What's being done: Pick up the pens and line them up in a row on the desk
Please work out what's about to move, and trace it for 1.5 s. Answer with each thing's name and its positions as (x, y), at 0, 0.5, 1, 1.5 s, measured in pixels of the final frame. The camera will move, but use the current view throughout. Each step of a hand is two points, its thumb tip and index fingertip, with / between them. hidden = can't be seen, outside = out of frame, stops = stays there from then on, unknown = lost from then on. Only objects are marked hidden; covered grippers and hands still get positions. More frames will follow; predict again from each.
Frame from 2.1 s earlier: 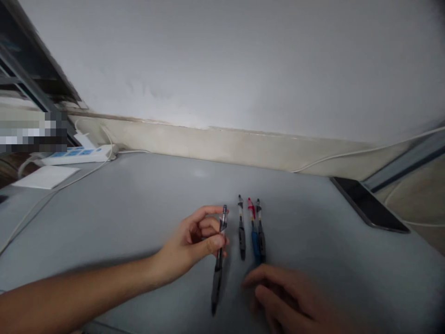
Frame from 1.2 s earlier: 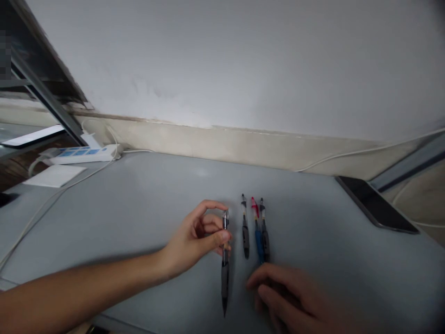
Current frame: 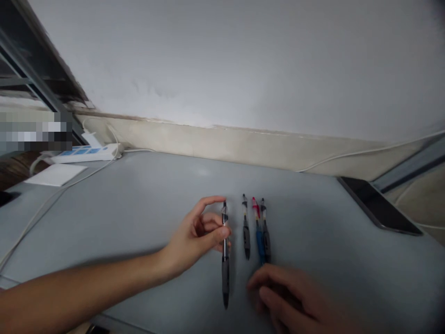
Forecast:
black pen with grey grip: (225, 254) (226, 256) (229, 234) (240, 228)
left hand: (232, 229)/(225, 202) (232, 228)/(225, 206) (239, 211)/(229, 190) (246, 214)/(239, 196)
right hand: (255, 285)/(248, 296) (255, 286)/(250, 300) (270, 289)/(255, 287) (271, 267)/(248, 255)

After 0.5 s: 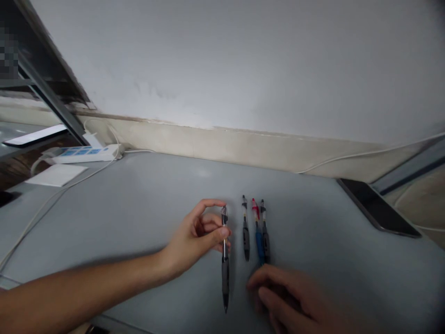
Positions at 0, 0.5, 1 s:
black pen with grey grip: (225, 257) (229, 235) (240, 229)
left hand: (231, 229)/(225, 207) (239, 212)/(228, 191) (246, 215)/(239, 197)
right hand: (254, 287)/(249, 301) (269, 290)/(255, 288) (270, 268)/(247, 256)

